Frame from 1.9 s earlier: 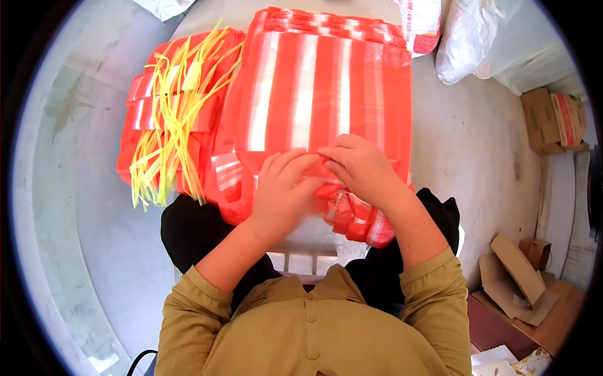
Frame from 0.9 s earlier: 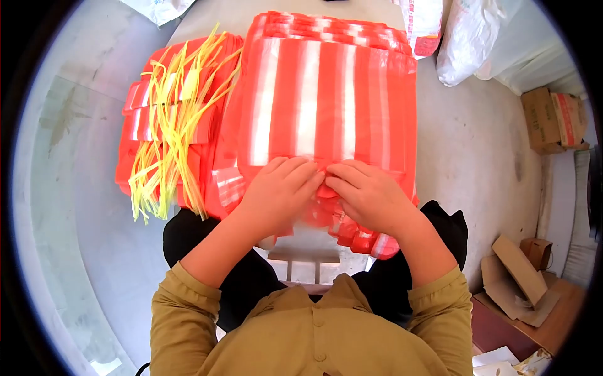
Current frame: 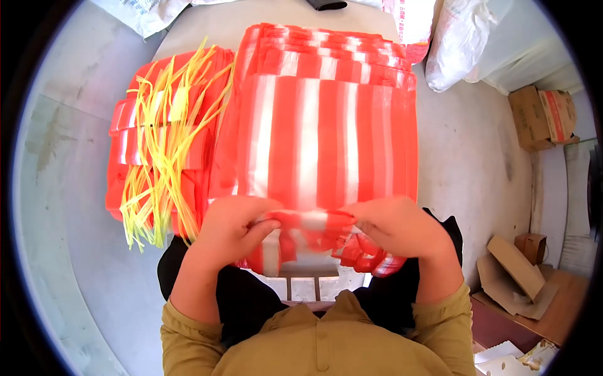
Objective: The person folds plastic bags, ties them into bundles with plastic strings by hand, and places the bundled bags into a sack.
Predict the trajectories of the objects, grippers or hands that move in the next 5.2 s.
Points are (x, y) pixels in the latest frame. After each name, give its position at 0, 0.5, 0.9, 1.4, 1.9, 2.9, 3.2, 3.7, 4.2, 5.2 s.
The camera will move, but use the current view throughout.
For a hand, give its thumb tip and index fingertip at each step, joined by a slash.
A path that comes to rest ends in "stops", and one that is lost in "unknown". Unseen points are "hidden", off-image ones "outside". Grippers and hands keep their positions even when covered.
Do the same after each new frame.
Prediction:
red and white striped plastic bags: (325, 149) (319, 155) (326, 151) (331, 145) (336, 143) (333, 141) (331, 139) (333, 141) (336, 147) (335, 150)
left hand: (267, 237)/(273, 210) (240, 212)/(259, 195) (264, 229)/(276, 213) (258, 187)/(257, 187) (254, 179)/(248, 170) (255, 180)/(247, 182) (256, 196)/(248, 179) (249, 211)/(263, 181) (239, 203)/(254, 185) (254, 159)/(241, 134)
right hand: (367, 223)/(348, 214) (360, 230)/(346, 219) (374, 219)/(356, 205) (384, 182)/(377, 157) (405, 185)/(405, 174) (411, 191)/(405, 184) (405, 209)/(404, 188) (407, 203)/(402, 179) (421, 194)/(413, 186) (409, 148)/(410, 141)

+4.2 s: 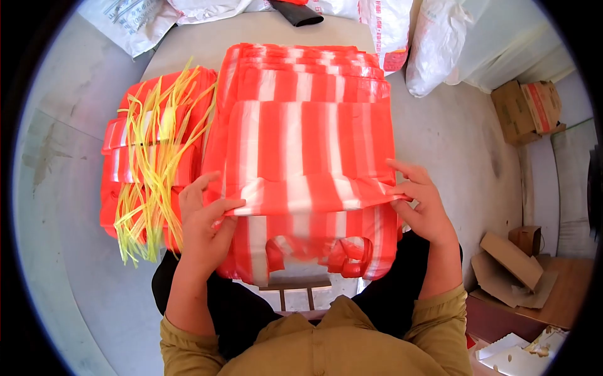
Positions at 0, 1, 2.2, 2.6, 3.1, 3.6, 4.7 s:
red and white striped plastic bags: (311, 158) (315, 158) (304, 155) (299, 159) (298, 168) (306, 162) (295, 165)
left hand: (225, 215)/(237, 197) (238, 173)/(224, 150) (234, 196)/(240, 180) (264, 186)/(264, 149) (278, 186)/(290, 158) (261, 177)/(269, 158) (292, 219)/(281, 184)
right hand: (398, 196)/(389, 189) (385, 153)/(386, 147) (379, 191)/(359, 169) (355, 177)/(349, 146) (320, 182)/(305, 157) (365, 172)/(352, 154) (316, 194)/(345, 139)

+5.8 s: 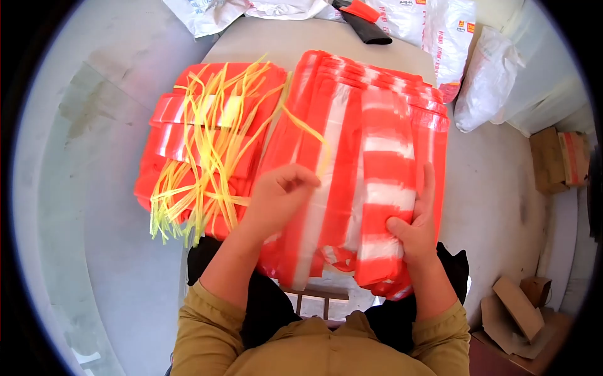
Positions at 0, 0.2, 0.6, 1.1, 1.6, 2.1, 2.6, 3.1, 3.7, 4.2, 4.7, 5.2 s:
red and white striped plastic bags: (386, 186) (360, 189) (360, 204) (385, 194) stops
yellow plastic string: (320, 150) (353, 158) (407, 171) (395, 192) (372, 191) (362, 192) (368, 196) (371, 196) (360, 203) (362, 208) (365, 195) (364, 199)
left hand: (309, 186)/(314, 184) (310, 183)/(346, 199) (346, 210)/(349, 192) (324, 202)/(318, 171) (333, 194)/(340, 187) (328, 185)/(329, 182) (336, 194)/(338, 189) (356, 207)/(367, 197) (360, 214)/(352, 212) (366, 216)/(355, 207) (344, 204)/(321, 201) (342, 203)/(326, 197)
right hand: (386, 220)/(420, 164) (367, 245)/(407, 170) (368, 229)/(372, 176) (401, 198)/(399, 192) (420, 187)/(420, 183) (416, 191)/(414, 185) (428, 204)/(425, 200) (378, 201)/(378, 194) (371, 212)/(371, 207) (370, 215)/(373, 207) (396, 200)/(397, 201) (377, 202)/(379, 208)

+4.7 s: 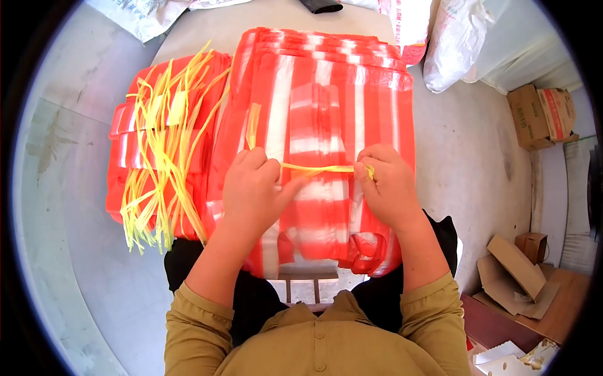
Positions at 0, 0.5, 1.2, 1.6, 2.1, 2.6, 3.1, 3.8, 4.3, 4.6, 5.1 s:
red and white striped plastic bags: (318, 171) (318, 171) (314, 182) (311, 182) (310, 180) (310, 179) (311, 182) (311, 179) (307, 190) (327, 181) (330, 182)
yellow plastic string: (318, 169) (318, 174) (309, 172) (314, 167) (313, 151) (312, 173) (313, 181) (315, 184) (303, 179) (320, 189) (329, 173)
left hand: (298, 182)/(271, 183) (297, 182)/(276, 178) (321, 198)/(315, 165) (311, 187)/(311, 176) (308, 184)/(305, 177) (304, 187)/(304, 180) (304, 185)/(304, 178) (302, 205)/(283, 173) (308, 199)/(298, 173) (321, 217)/(312, 185) (325, 217)/(313, 186)
right hand: (355, 170)/(358, 170) (333, 175)/(337, 181) (322, 188)/(325, 187) (320, 185)/(324, 184) (321, 187)/(311, 172) (324, 182)/(318, 170) (329, 189)/(326, 164) (335, 198)/(340, 158) (347, 177)/(362, 132) (341, 178)/(360, 136) (350, 186)/(364, 143)

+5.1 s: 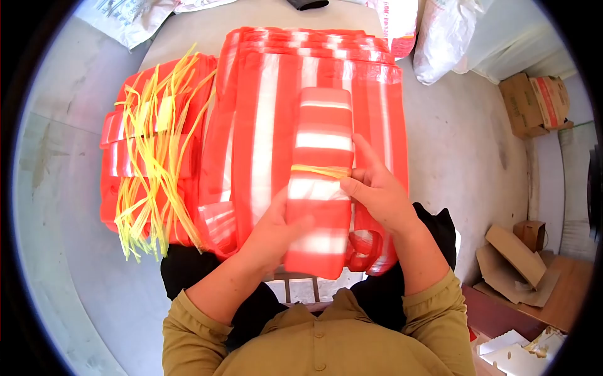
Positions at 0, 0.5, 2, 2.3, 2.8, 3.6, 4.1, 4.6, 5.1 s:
red and white striped plastic bags: (320, 180) (322, 182) (403, 170) (513, 230) (430, 295) (423, 266) (420, 265) (420, 263) (422, 243)
yellow plastic string: (319, 171) (319, 172) (414, 153) (522, 240) (432, 292) (420, 266) (417, 265) (418, 264) hidden
left hand: (317, 217)/(304, 185) (323, 222)/(308, 185) (363, 292)/(370, 243) (341, 321)/(356, 297) (325, 285)/(320, 271) (325, 283)/(318, 273) (316, 280)/(313, 275) (317, 280)/(313, 275) (329, 303)/(328, 289)
right hand: (341, 183)/(354, 139) (344, 169)/(360, 130) (429, 201)/(442, 144) (517, 263)/(527, 233) (432, 301)/(433, 287) (396, 276)/(409, 270) (386, 272)/(390, 264) (391, 272)/(400, 259) (397, 259)/(406, 250)

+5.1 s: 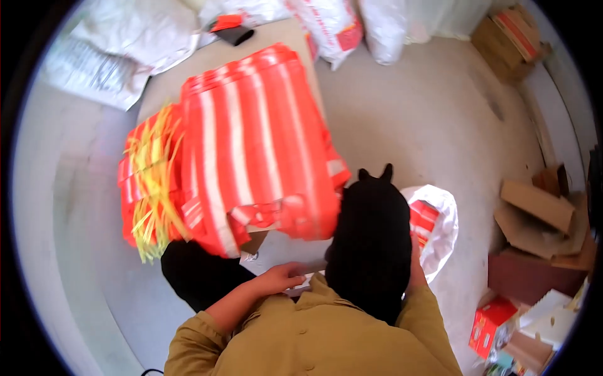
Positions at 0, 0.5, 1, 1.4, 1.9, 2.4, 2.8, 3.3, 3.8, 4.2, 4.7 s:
red and white striped plastic bags: (259, 150) (259, 150) (259, 150) (259, 150) (247, 139) (248, 140) (249, 139) (246, 146) (253, 149) (258, 145) (259, 142)
left hand: (302, 280)/(304, 269) (228, 217)/(223, 195) (227, 208)/(215, 174) (231, 196)/(231, 185) (218, 194)/(209, 171) (180, 185)/(183, 171) (182, 184)/(186, 173) (198, 218)/(181, 190) (203, 218)/(194, 189) (219, 190)/(220, 170) (236, 187)/(236, 172)
right hand: (401, 240)/(409, 229) (393, 174)/(392, 161) (270, 187)/(252, 181) (268, 187)/(245, 178) (242, 192)/(234, 181) (245, 170)/(241, 170) (254, 161)/(252, 165) (250, 199)/(235, 191) (260, 215)/(249, 215) (260, 218)/(249, 216) (254, 212)/(241, 208)

